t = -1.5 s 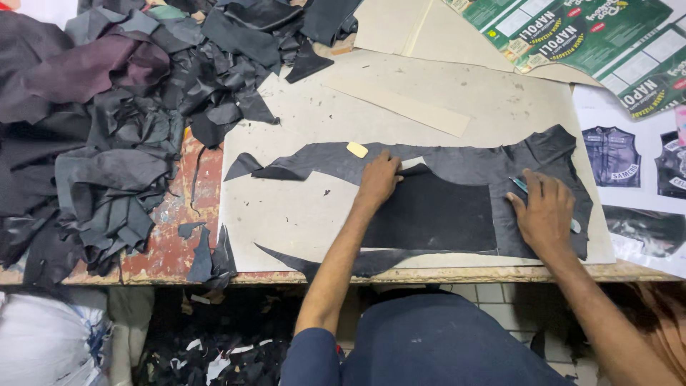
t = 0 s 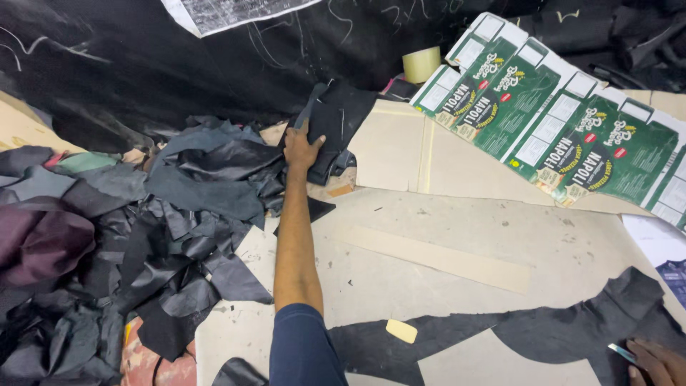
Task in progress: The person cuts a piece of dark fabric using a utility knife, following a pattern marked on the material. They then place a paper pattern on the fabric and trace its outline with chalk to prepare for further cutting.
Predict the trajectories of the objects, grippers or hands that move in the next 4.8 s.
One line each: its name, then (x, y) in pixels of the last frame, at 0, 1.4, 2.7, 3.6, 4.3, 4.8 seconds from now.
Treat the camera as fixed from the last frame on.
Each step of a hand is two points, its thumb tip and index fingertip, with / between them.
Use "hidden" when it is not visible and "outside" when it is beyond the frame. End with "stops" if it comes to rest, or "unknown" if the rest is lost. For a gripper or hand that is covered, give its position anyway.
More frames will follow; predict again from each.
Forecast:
large cut-out black leather remnant: (563, 330) (599, 345) (424, 338) outside hidden hidden
yellow chalk: (401, 330) (607, 256) hidden hidden hidden hidden
teal utility knife: (632, 358) outside stops
left hand: (329, 134)/(304, 108) (577, 253)/(574, 238) outside outside outside (162, 292)/(154, 280)
right hand: (608, 342)/(613, 319) (600, 328)/(615, 308) (418, 312)/(387, 312) outside outside outside/(409, 377)

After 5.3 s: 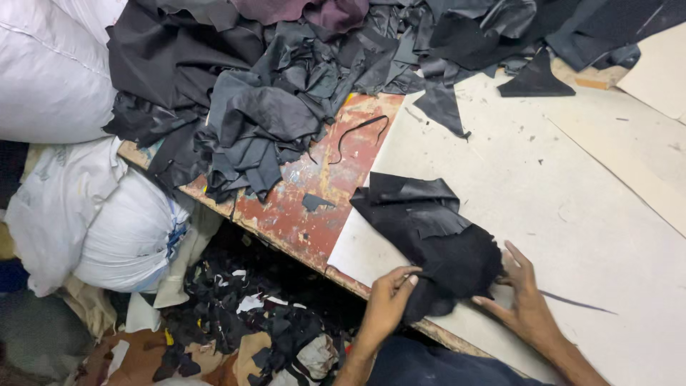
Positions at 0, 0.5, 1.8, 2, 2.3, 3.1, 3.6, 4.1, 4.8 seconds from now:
large black leather hide: (431, 241) (424, 279) outside (685, 337) (643, 375) (653, 371) outside (627, 277) (635, 293)
left hand: (417, 277)/(424, 269) (443, 339)/(436, 315) (529, 254)/(509, 239) (497, 234)/(488, 232) (473, 243)/(471, 245) (473, 286)/(462, 277) (497, 184)/(504, 181) (417, 218)/(414, 214) (411, 224)/(404, 225)
right hand: (477, 298)/(505, 244) (476, 294)/(488, 270) outside outside outside outside outside outside (563, 325)/(592, 289)

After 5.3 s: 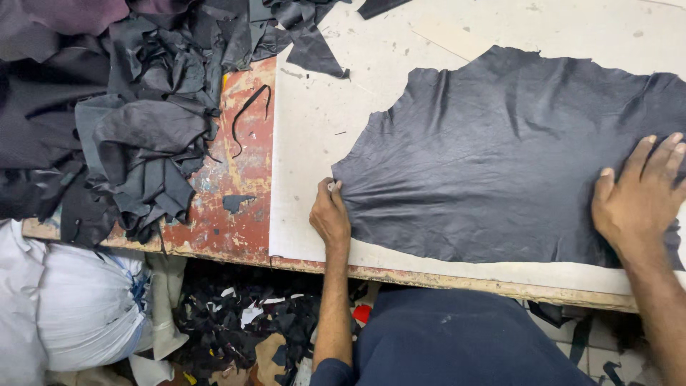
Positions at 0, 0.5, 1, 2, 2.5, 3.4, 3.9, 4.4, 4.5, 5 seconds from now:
large black leather hide: (520, 161) (533, 167) (506, 166) (519, 170) stops
pink Solero cardboard pattern with beige back: outside outside outside outside outside outside outside outside outside (604, 68)
left hand: (335, 184)/(331, 182) (408, 201)/(400, 179) (388, 148)/(373, 116) (635, 306)/(647, 281) (612, 298)/(620, 279) (628, 303)/(638, 283) (555, 181)/(521, 167) (641, 125)/(623, 102) (637, 112)/(619, 93) (478, 138)/(486, 132)
right hand: (596, 171)/(649, 140) (311, 224)/(315, 180) (558, 167)/(600, 131) outside unknown

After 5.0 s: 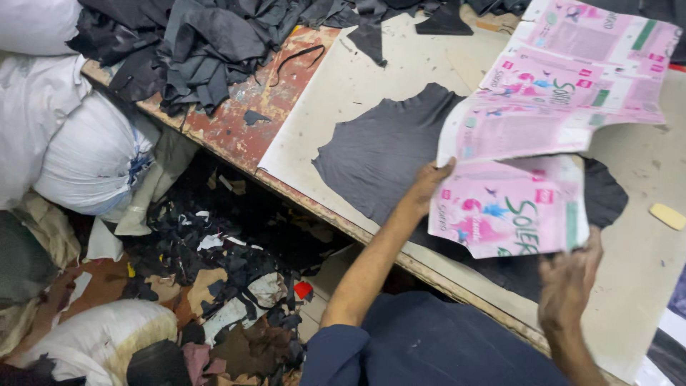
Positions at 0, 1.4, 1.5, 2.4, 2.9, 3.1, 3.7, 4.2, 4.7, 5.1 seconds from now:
pink Solero cardboard pattern with beige back: (547, 123) (413, 125) (413, 113) (407, 107) (439, 108) (428, 108) (419, 107) (417, 108) stops
left hand: (458, 161)/(467, 162) (335, 125)/(343, 113) (331, 132)/(336, 123) (354, 191)/(353, 170) (358, 193)/(359, 177) (351, 191)/(351, 176) (369, 187)/(373, 167) (412, 198)/(398, 156) (408, 196)/(395, 155) (411, 192)/(397, 150)
right hand: (571, 250)/(602, 218) (417, 250)/(399, 215) (414, 242)/(401, 206) (458, 168)/(484, 157) (482, 190)/(494, 189) (471, 182)/(483, 180) (457, 176)/(476, 170) (456, 174)/(474, 168) (453, 172)/(470, 163) (457, 166)/(471, 155)

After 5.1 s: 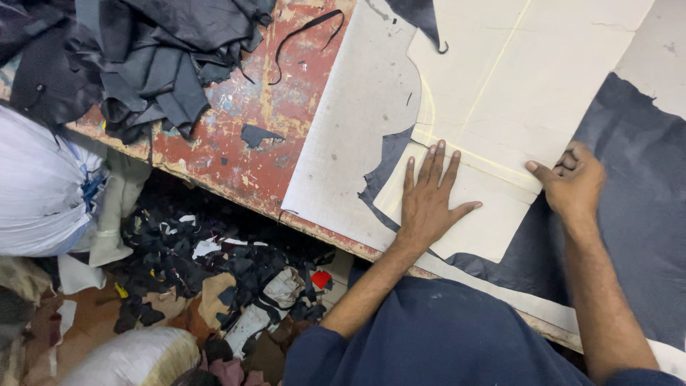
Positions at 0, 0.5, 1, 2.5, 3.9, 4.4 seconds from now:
pink Solero cardboard pattern with beige back: (502, 109) (494, 108) (493, 102) (574, 364) (459, 231) (459, 224)
left hand: (481, 207)/(456, 153) (477, 207)/(451, 155) (409, 177)/(403, 157) outside (391, 239)/(384, 226) (388, 235)/(384, 222)
right hand: (531, 163)/(548, 148) (524, 165)/(539, 152) (523, 162)/(537, 151) (663, 296)/(651, 277) (501, 252)/(534, 245) (503, 252)/(529, 245)

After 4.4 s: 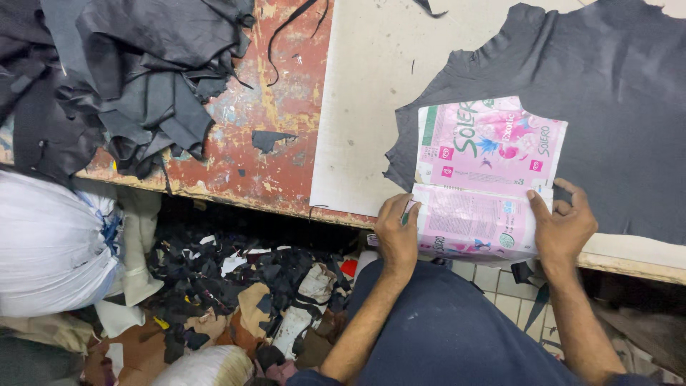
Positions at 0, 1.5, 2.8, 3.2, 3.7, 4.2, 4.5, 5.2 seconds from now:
pink Solero cardboard pattern with beige back: (485, 180) (497, 191) (492, 186) (491, 187) (488, 185) (479, 185) (468, 183) (448, 182)
left hand: (417, 207)/(410, 196) (423, 227)/(425, 210) (419, 216)/(418, 202) (418, 215)/(417, 202) (416, 214)/(417, 200) (411, 210)/(412, 196) (401, 210)/(411, 188) (490, 201)/(472, 148)
right hand: (533, 197)/(557, 184) (547, 215)/(569, 201) (541, 211)/(564, 197) (540, 212)/(563, 198) (535, 211)/(557, 197) (528, 210)/(547, 197) (518, 207)/(538, 193) (500, 196)/(522, 181)

